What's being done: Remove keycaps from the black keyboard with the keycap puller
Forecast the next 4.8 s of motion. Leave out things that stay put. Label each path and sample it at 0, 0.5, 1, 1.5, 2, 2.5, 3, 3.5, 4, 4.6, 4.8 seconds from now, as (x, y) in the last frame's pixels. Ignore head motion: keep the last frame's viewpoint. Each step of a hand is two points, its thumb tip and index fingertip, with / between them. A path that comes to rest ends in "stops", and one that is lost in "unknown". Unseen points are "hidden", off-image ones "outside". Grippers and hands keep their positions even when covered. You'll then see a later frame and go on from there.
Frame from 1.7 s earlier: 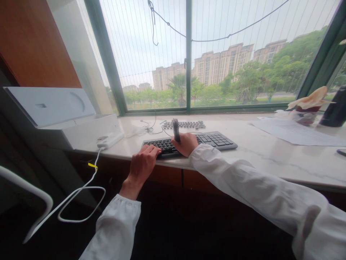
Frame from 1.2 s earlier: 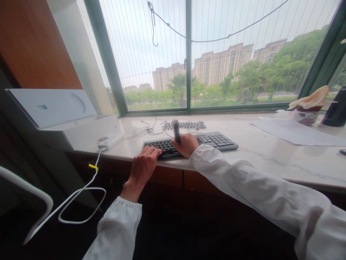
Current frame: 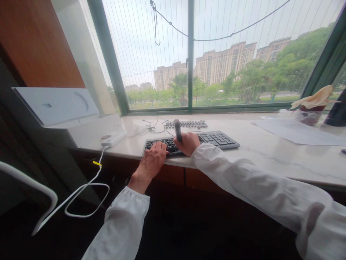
dark keycap puller: (178, 131) (180, 129) (194, 127) (202, 139) (195, 155) (195, 144) (198, 140) (199, 135) (201, 130) (198, 131) (198, 131)
long black spacebar keycap: (169, 150) (169, 148) (163, 138) (166, 138) (172, 144) (169, 136) (180, 131) (188, 125) hidden hidden hidden
left hand: (167, 150)/(165, 149) (167, 151)/(166, 149) (157, 143)/(157, 143) (157, 145)/(159, 143) (160, 149)/(163, 148) (159, 143)/(160, 142) (172, 136)/(170, 134) (182, 129)/(182, 126) (184, 125)/(184, 123) (184, 128)/(184, 127) (183, 128)/(184, 126)
right hand: (175, 138)/(178, 141) (176, 137)/(179, 140) (178, 129)/(181, 134) (184, 135)/(188, 137) (182, 146)/(184, 146) (184, 135)/(189, 135) (187, 136)/(192, 134) (194, 128)/(194, 126) (207, 125)/(205, 124) (204, 126)/(203, 125) (203, 126)/(203, 125)

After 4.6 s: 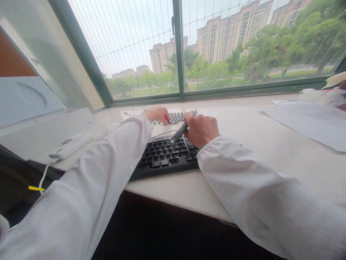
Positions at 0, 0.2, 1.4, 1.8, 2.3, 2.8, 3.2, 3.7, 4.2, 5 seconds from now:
dark keycap puller: (180, 133) (180, 133) (188, 126) (193, 124) (182, 124) (171, 129) (166, 131) (167, 129) (164, 129) (157, 133)
left hand: (167, 125)/(169, 121) (167, 124)/(169, 121) (165, 103)/(159, 110) (162, 165)/(159, 159) (159, 170)/(159, 164) (156, 167)/(159, 163) (155, 166)/(157, 164) stops
right hand: (188, 125)/(188, 123) (187, 125)/(187, 123) (174, 119)/(182, 121) (172, 120)/(178, 123) (159, 136)/(168, 143) (155, 142)/(165, 152) (154, 145)/(162, 156) (156, 145)/(162, 155) (157, 146)/(162, 156) (152, 150)/(158, 158)

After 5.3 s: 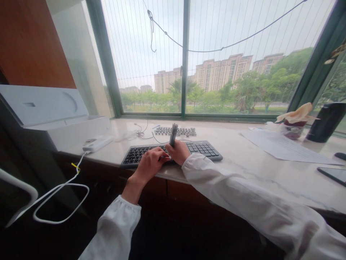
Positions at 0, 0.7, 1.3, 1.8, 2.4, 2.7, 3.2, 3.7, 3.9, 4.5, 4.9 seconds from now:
dark keycap puller: (173, 135) (169, 143) (181, 140) (183, 154) (184, 141) (191, 138) (199, 132) (198, 133) (198, 133) (199, 129) (200, 127)
small black keycap: hidden hidden (164, 153) (165, 156) (167, 150) (176, 132) (182, 132) hidden hidden hidden hidden
left hand: (169, 158)/(168, 158) (168, 156)/(168, 158) (166, 155)/(166, 151) (166, 158)/(168, 153) (168, 152)/(170, 148) (178, 135)/(177, 133) (182, 133)/(182, 132) (183, 135)/(184, 134) (183, 135)/(183, 134) (183, 130)/(181, 131) (178, 148)/(173, 150)
right hand: (168, 146)/(170, 152) (164, 149)/(165, 148) (168, 138)/(170, 141) (169, 154)/(176, 148) (177, 138)/(181, 139) (194, 136)/(194, 135) (204, 133)/(206, 132) (202, 134)/(204, 133) (201, 134)/(204, 133) (196, 128)/(202, 130) (190, 127)/(194, 136)

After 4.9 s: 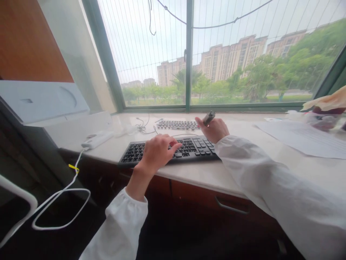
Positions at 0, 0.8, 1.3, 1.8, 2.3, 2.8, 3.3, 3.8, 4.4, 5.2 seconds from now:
dark keycap puller: (208, 118) (218, 121) (212, 127) (214, 121) (211, 118) (197, 128) (193, 128) (188, 128) (186, 128) (189, 129)
left hand: (181, 144)/(176, 146) (179, 156)/(177, 155) (180, 157)/(176, 155) (177, 153)/(177, 153) (180, 156)/(177, 155) (178, 154)/(178, 155) stops
right hand: (196, 118)/(200, 129) (204, 118)/(205, 126) (201, 122)/(204, 126) (193, 121)/(193, 132) (191, 122)/(197, 132) (177, 140)/(188, 144) (178, 143)/(185, 144) (178, 145)/(185, 146) (177, 143)/(182, 147) (178, 144)/(183, 151)

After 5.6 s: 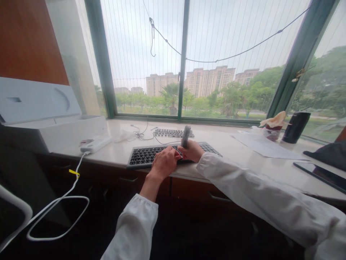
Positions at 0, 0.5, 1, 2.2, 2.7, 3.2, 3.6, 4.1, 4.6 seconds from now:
dark keycap puller: (185, 137) (178, 141) (186, 140) (192, 149) (200, 130) (200, 134) stops
small black keycap: hidden hidden hidden (176, 151) (176, 151) (181, 139) (185, 132) hidden hidden
left hand: (181, 156)/(178, 157) (178, 157)/(178, 155) (179, 158)/(178, 156) (178, 153)/(178, 150) (176, 152)/(176, 148) (182, 142)/(181, 139) (187, 133)/(185, 132) stops
right hand: (179, 149)/(181, 154) (174, 147)/(176, 152) (175, 145)/(177, 150) (179, 150)/(185, 145) (192, 131)/(197, 131) (199, 133)/(201, 133) (203, 133)/(204, 134) (205, 134)/(204, 134) (205, 135)/(204, 134)

